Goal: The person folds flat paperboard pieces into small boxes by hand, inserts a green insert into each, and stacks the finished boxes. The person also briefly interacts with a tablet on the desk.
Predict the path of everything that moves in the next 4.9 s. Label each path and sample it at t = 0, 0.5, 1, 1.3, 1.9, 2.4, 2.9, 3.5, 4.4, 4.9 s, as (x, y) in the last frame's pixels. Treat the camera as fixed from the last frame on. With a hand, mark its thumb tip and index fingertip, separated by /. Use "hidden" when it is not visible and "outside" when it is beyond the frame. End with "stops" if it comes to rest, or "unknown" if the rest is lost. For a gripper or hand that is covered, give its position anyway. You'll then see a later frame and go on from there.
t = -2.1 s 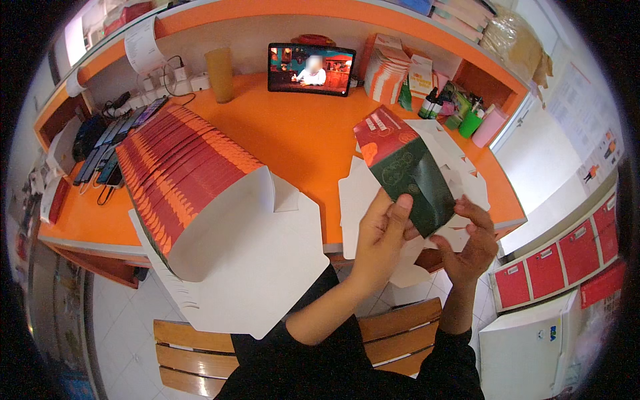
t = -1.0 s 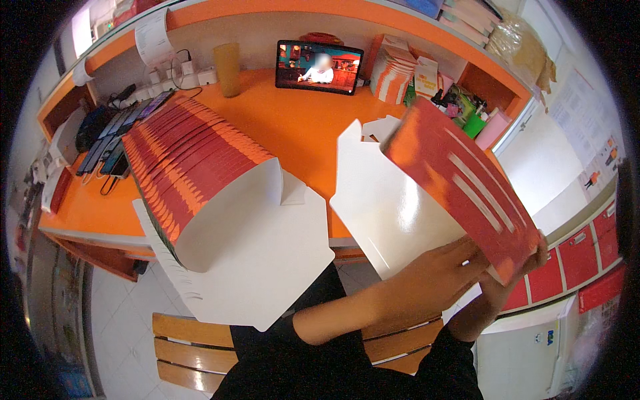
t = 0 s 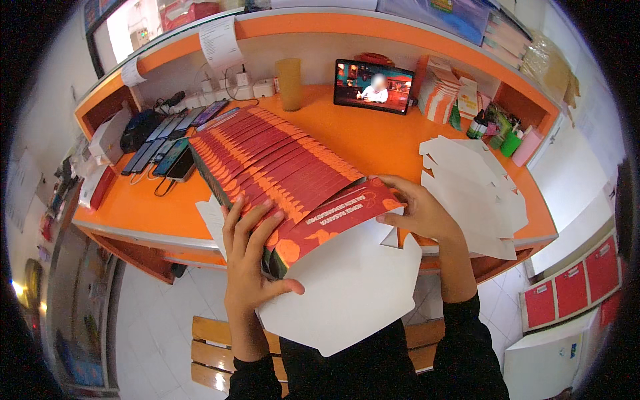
red and green paperboard box: (338, 250) (341, 247) (340, 250) (338, 249) (335, 244) (338, 236) stops
red and green paperboard box: (472, 195) (472, 195) (472, 195) (472, 195) (472, 195) (472, 195) (474, 197) (491, 193) (475, 184) (485, 171)
left hand: (314, 293)/(278, 215) (307, 285)/(279, 223) (312, 285)/(279, 226) (317, 289)/(281, 226) (304, 287)/(280, 235) (296, 271)/(278, 237) (295, 275)/(267, 247) (499, 247)/(480, 225) (495, 197)/(497, 184) (514, 228)/(520, 211)
right hand: (380, 221)/(373, 180) (378, 232)/(366, 186) (370, 240)/(368, 218) (369, 235)/(366, 212) (359, 213)/(351, 172) (366, 181)/(348, 167) (484, 245)/(513, 234) (532, 246)/(535, 238) (516, 246)/(526, 218) (519, 234)/(524, 209)

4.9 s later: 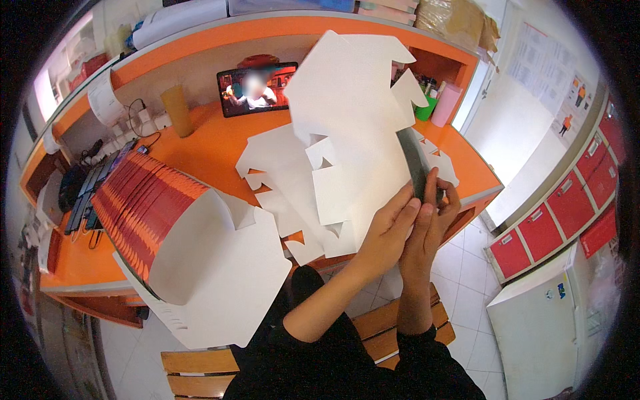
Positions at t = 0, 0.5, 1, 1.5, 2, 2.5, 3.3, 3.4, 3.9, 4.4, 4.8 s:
red and green paperboard box: (360, 145) (370, 178) (354, 188) (412, 173) (392, 204) (391, 203) (370, 178) (367, 179) (385, 202) (318, 251) (211, 270)
left hand: (415, 199)/(423, 177) (373, 216)/(375, 208) (374, 218)/(363, 192) (396, 246)/(407, 212) (415, 234)/(404, 225) (403, 221)/(410, 217) (358, 184)/(375, 167) (382, 203)/(395, 197) (438, 274)/(449, 240) outside (203, 307)/(148, 252)
right hand: (423, 205)/(429, 173) (422, 160)/(415, 147) (383, 197)/(383, 189) (481, 150)/(467, 141) (436, 194)/(440, 176) (423, 189)/(437, 174) (391, 231)/(405, 217) (400, 225)/(418, 205) (456, 242)/(473, 223) (351, 190)/(343, 156) (254, 220)/(245, 182)

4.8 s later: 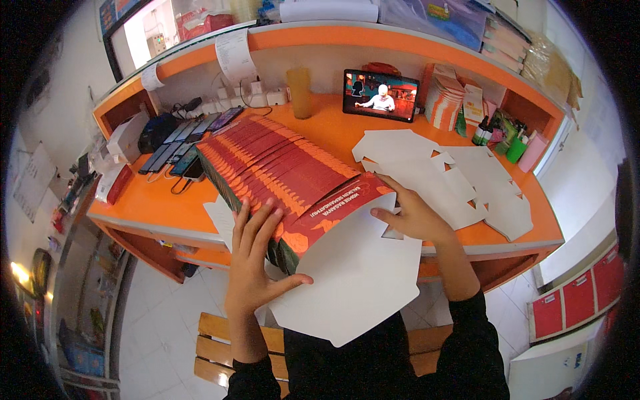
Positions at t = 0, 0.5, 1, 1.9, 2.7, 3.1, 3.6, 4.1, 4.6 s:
red and green paperboard box: (342, 245) (339, 245) (341, 246) (334, 244) (336, 234) stops
red and green paperboard box: (420, 175) (420, 175) (420, 175) (420, 175) (420, 175) (420, 175) (442, 183) (490, 195) (511, 177)
stack of nested red boxes: (275, 170) (275, 170) (278, 178) (272, 186) (276, 176) (280, 179) stops
left hand: (314, 280)/(277, 212) (301, 272)/(274, 220) (305, 281)/(273, 226) (297, 282)/(276, 230) (285, 257)/(270, 229) (430, 350)/(441, 311) (467, 256)/(450, 228) (466, 210)/(470, 199) (497, 233)/(505, 228)
right hand: (377, 212)/(375, 177) (376, 228)/(364, 186) (367, 230)/(366, 208) (355, 228)/(352, 193) (367, 186)/(361, 161) (475, 223)/(491, 216) (481, 191)/(484, 186) (480, 283)/(485, 273) (498, 272)/(517, 223)

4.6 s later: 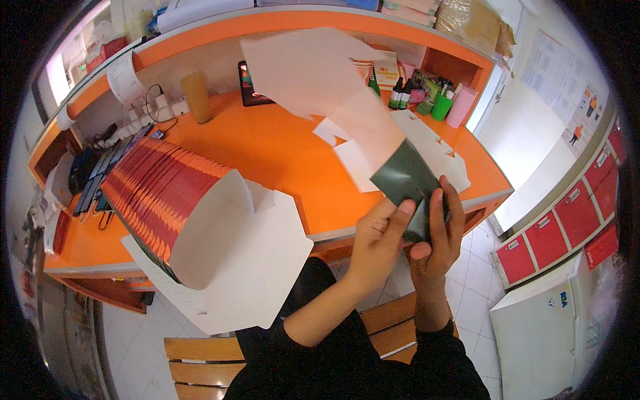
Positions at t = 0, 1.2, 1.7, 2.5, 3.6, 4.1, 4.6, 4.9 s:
red and green paperboard box: (360, 135) (374, 183) (385, 155) (375, 170) (373, 178) (373, 163) (330, 179) (331, 194)
left hand: (408, 204)/(421, 195) (388, 211)/(384, 207) (409, 219)/(376, 175) (396, 215)/(397, 199) (406, 211)/(408, 204) (385, 185)/(395, 180) (393, 200)/(394, 184) (399, 205)/(403, 206)
right hand: (416, 251)/(435, 187) (410, 191)/(413, 183) (457, 189)/(455, 187) (430, 224)/(420, 195) (421, 206)/(417, 193) (421, 225)/(442, 227) (402, 219)/(420, 193) (410, 238)/(425, 221)

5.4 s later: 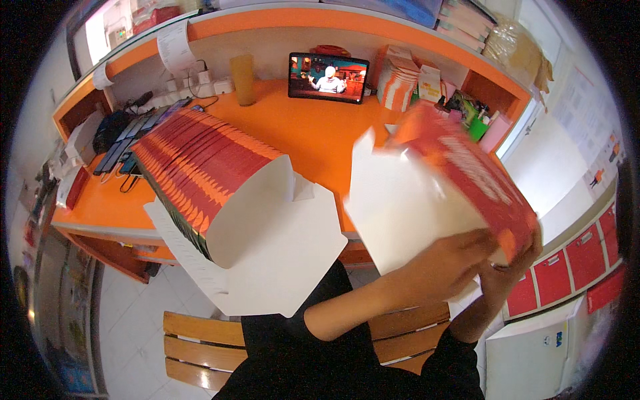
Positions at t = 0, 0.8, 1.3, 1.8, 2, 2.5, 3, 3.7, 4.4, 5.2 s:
red and green paperboard box: (435, 200) (278, 234) (274, 237) (276, 246) (274, 247) (279, 247) (273, 240) (273, 243) (267, 227) (281, 253)
stack of nested red boxes: (205, 168) (204, 168) (207, 167) (211, 171) (211, 172) (213, 174) (215, 176) (216, 182) (211, 172) (208, 184)
left hand: (483, 269)/(496, 242) (247, 277)/(195, 211) (237, 271)/(220, 225) (230, 276)/(218, 232) (229, 277)/(216, 233) (232, 270)/(215, 228) (230, 273)/(215, 235) (236, 283)/(208, 235) (223, 270)/(202, 237) (209, 302)/(183, 264)
right hand: (477, 256)/(525, 223) (312, 191)/(306, 155) (318, 211)/(305, 164) (319, 227)/(302, 182) (310, 217)/(303, 181) (313, 222)/(311, 204) (304, 219)/(302, 185) (306, 222)/(287, 165) (302, 174)/(279, 165) (332, 100)/(335, 85)

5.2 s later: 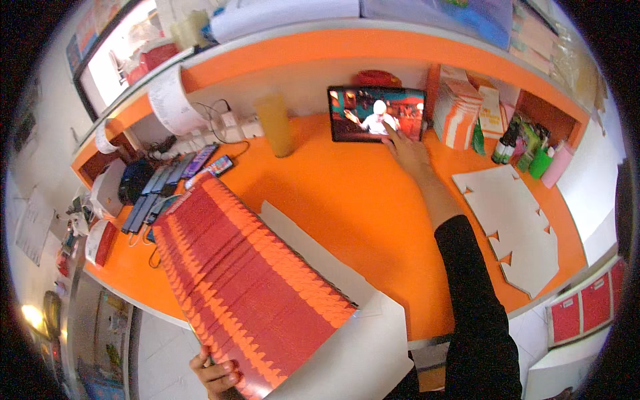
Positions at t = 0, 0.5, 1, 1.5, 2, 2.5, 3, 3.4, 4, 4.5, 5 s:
red and green paperboard box: (335, 355) (343, 367) (354, 365) (353, 363) (353, 362) stops
stack of nested red boxes: (245, 280) (257, 276) (262, 267) (260, 268) stops
left hand: outside/(227, 374) outside/(212, 370) outside/(211, 369) outside/(215, 369) (255, 395)/(221, 365) (260, 388)/(223, 355) (260, 384)/(224, 352) (262, 381)/(226, 349) (266, 379)/(230, 348) stops
right hand: (384, 141)/(386, 121) (419, 128)/(418, 115) (416, 127)/(420, 110) (405, 136)/(402, 123) (398, 146)/(389, 130) (395, 144)/(396, 113) (401, 136)/(414, 107) (401, 136)/(411, 111) (402, 136)/(414, 108) (402, 134)/(414, 106) (392, 141)/(391, 112)

